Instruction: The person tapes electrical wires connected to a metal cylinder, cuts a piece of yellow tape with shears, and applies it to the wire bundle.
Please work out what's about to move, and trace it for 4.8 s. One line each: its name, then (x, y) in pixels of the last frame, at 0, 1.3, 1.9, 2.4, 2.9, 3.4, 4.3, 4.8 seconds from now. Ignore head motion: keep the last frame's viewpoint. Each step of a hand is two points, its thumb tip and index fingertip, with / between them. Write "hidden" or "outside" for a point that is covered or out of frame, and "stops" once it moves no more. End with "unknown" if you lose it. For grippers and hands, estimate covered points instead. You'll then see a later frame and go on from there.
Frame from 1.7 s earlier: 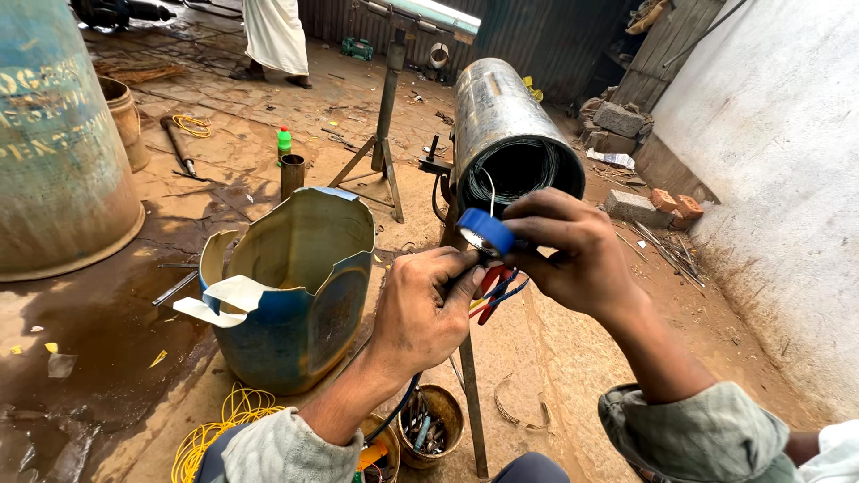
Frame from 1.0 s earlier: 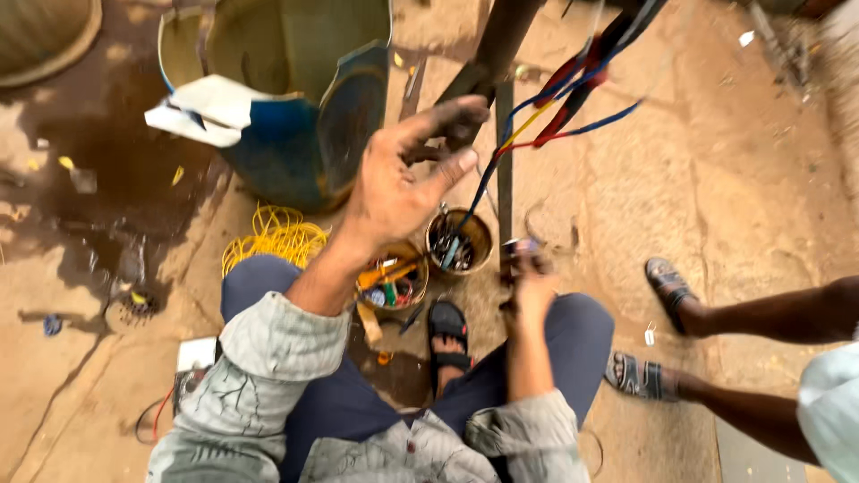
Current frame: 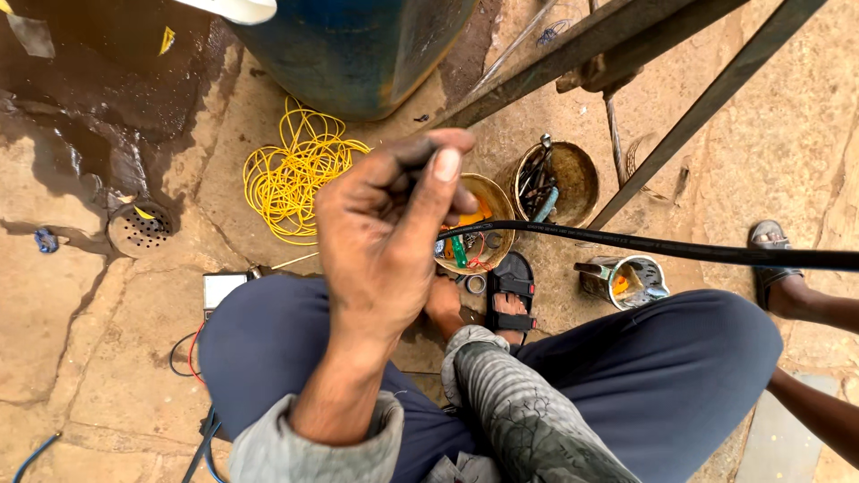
wide yellow tape piece: hidden hidden (574, 245) (453, 241) (363, 215) (472, 207) (429, 177) (454, 180)
orange-handled shears: hidden hidden hidden (550, 386) (554, 397) (691, 432) (471, 292) (482, 299)
left hand: (449, 162)/(463, 142) (370, 145)/(394, 142) (573, 246)/(534, 238) (415, 315)/(451, 273) (365, 245)/(361, 219) (470, 270)/(470, 231) (442, 238)/(428, 194) (458, 246)/(455, 198)
right hand: (422, 284)/(428, 282) (413, 286)/(428, 275) (588, 345)/(584, 328) (573, 380)/(577, 375) (549, 402)/(561, 408) (668, 443)/(673, 443) (455, 321)/(458, 306) (462, 323)/(475, 321)

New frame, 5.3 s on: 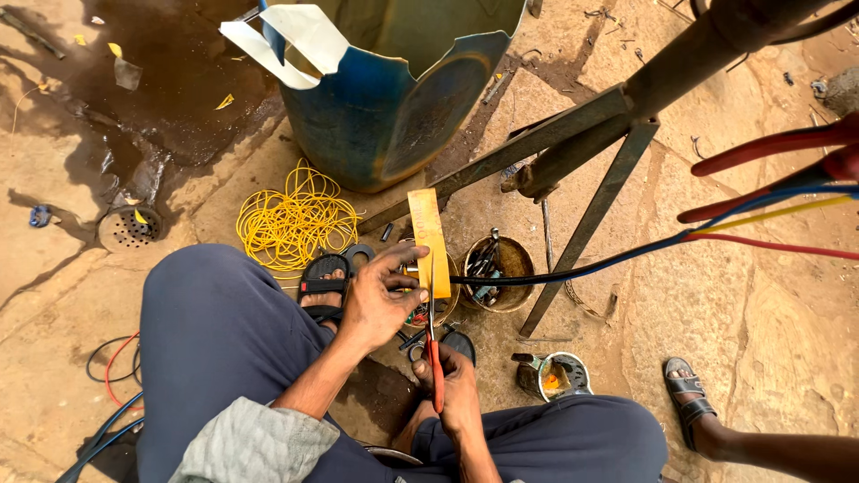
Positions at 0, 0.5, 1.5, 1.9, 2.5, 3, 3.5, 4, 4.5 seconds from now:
wide yellow tape piece: (429, 243) (430, 253) (441, 285) (447, 289) (455, 296) (409, 282) stops
narrow yellow-backed tape strip: hidden hidden hidden (434, 316) (435, 337) (429, 339) (407, 298) (426, 305) (451, 316)
orange-handled shears: (434, 346) (431, 346) (438, 341) (441, 341) (447, 334) (457, 328) (437, 317) (438, 293) (438, 293)
left hand: (422, 298)/(425, 253) (424, 288)/(427, 250) (427, 285)/(430, 254) (433, 300)/(437, 266) (436, 322)/(447, 286) (428, 328)/(441, 296) (407, 280)/(401, 255) (417, 285)/(410, 261) (443, 327)/(439, 324)
right hand: (413, 362)/(421, 365) (414, 358)/(417, 365) (418, 355)/(415, 358) (420, 350)/(420, 360) (429, 346)/(424, 346) (446, 338)/(437, 354) (435, 332)/(442, 326) (443, 338)/(442, 327) (454, 333)/(462, 324)

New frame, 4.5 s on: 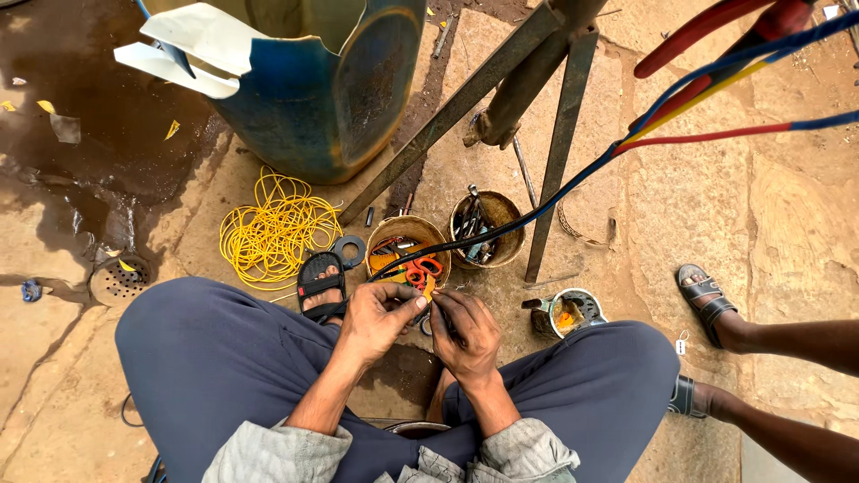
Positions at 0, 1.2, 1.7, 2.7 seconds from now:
narrow yellow-backed tape strip: (428, 290) (426, 316) (419, 308) (404, 292)
left hand: (423, 302)/(421, 300) (419, 316)/(414, 311) (421, 324)/(422, 313) (402, 301)/(394, 296)
right hand: (433, 306)/(438, 295) (438, 320)/(438, 308) (438, 322)/(444, 317) (460, 306)/(464, 298)

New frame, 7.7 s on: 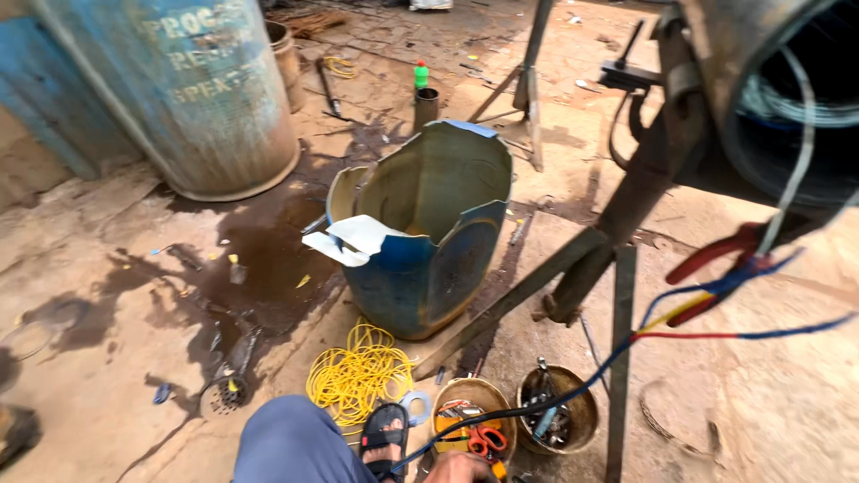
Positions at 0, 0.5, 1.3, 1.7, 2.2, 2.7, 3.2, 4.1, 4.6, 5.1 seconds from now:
narrow yellow-backed tape strip: hidden hidden outside (853, 469) outside outside (782, 402) (718, 382) (805, 454) (718, 271)
black cable with colored wires: (634, 337) (634, 337) (634, 337) (714, 367) (719, 400) (758, 377) (684, 346) (656, 350) (694, 339) (672, 313)
left hand: outside outside (556, 473)/(549, 459) (790, 403)/(742, 369) (791, 393)/(785, 269) (797, 392)/outside (761, 328)/(761, 330) (726, 322)/(725, 307) (743, 336)/(734, 323) (761, 338)/(763, 302)
right hand: (458, 471)/(458, 462) (451, 472)/(451, 461) outside outside outside outside outside/(827, 328) (761, 323)/(719, 303) (789, 370)/(796, 367) (756, 245)/(737, 228)

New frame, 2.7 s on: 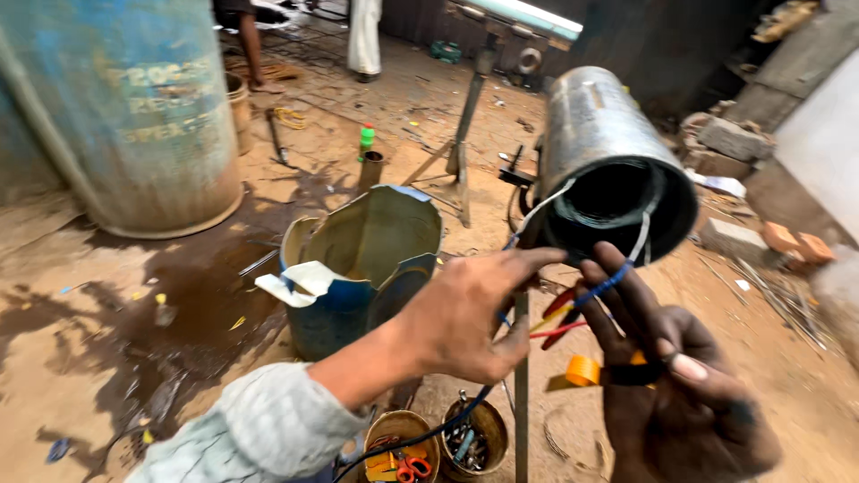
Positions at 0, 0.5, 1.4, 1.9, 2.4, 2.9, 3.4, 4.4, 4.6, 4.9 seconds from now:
narrow yellow-backed tape strip: (597, 373) (544, 347) (515, 341) (543, 367) (523, 280) (614, 254) (517, 343) (517, 358) (570, 286) (509, 275)
black cable with colored wires: (529, 333) (505, 326) (492, 332) (507, 319) (495, 304) (486, 303) (467, 334) (479, 334) (491, 322) (494, 307)
left hand: (532, 331)/(555, 293) (518, 300)/(523, 303) (507, 301)/(512, 294) (510, 305)/(511, 301) (519, 305)/(521, 288) (493, 291)/(499, 275) (491, 302)/(497, 280) (497, 314)/(500, 309) (512, 318)/(519, 309) (508, 311)/(513, 296)
right hand: (676, 366)/(660, 349) (573, 316)/(563, 305) (532, 303)/(517, 296) (539, 325)/(537, 321) (538, 263)/(532, 254) (607, 246)/(600, 225) (527, 332)/(528, 318) (524, 347)/(526, 336) (562, 265)/(561, 234) (525, 271)/(538, 264)

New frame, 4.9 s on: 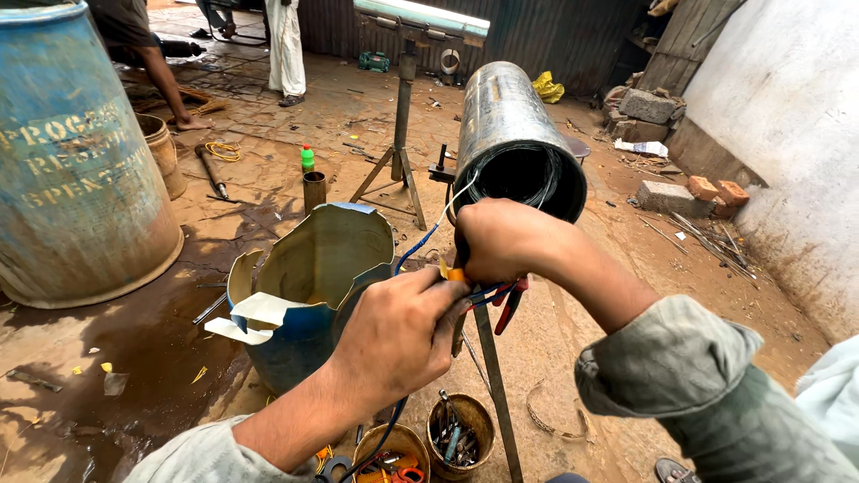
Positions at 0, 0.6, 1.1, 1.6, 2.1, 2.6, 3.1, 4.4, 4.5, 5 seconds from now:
narrow yellow-backed tape strip: (454, 275) (446, 312) (489, 296) (450, 346) (468, 325) (442, 340) (492, 268) (456, 327) (453, 333) (527, 338)
black cable with colored wires: (443, 309) (432, 295) (428, 301) (434, 306) (440, 304) (440, 304) (440, 299) (417, 318) (419, 315) (413, 297)
left hand: (453, 312)/(456, 297) (447, 280)/(456, 272) (443, 278)/(446, 277) (446, 288)/(446, 289) (451, 288)/(452, 290) (457, 293)/(464, 292) (442, 296)/(453, 288) (454, 271)/(461, 277) (459, 267)/(478, 266) (435, 262)/(442, 274)
right hand: (468, 268)/(479, 259) (472, 314)/(464, 290) (489, 327)/(495, 307) (489, 338)/(474, 325) (472, 328)/(494, 320) (501, 296)/(502, 273) (483, 245)/(489, 222) (471, 258)/(466, 190) (464, 245)/(468, 190) (491, 292)/(485, 275)

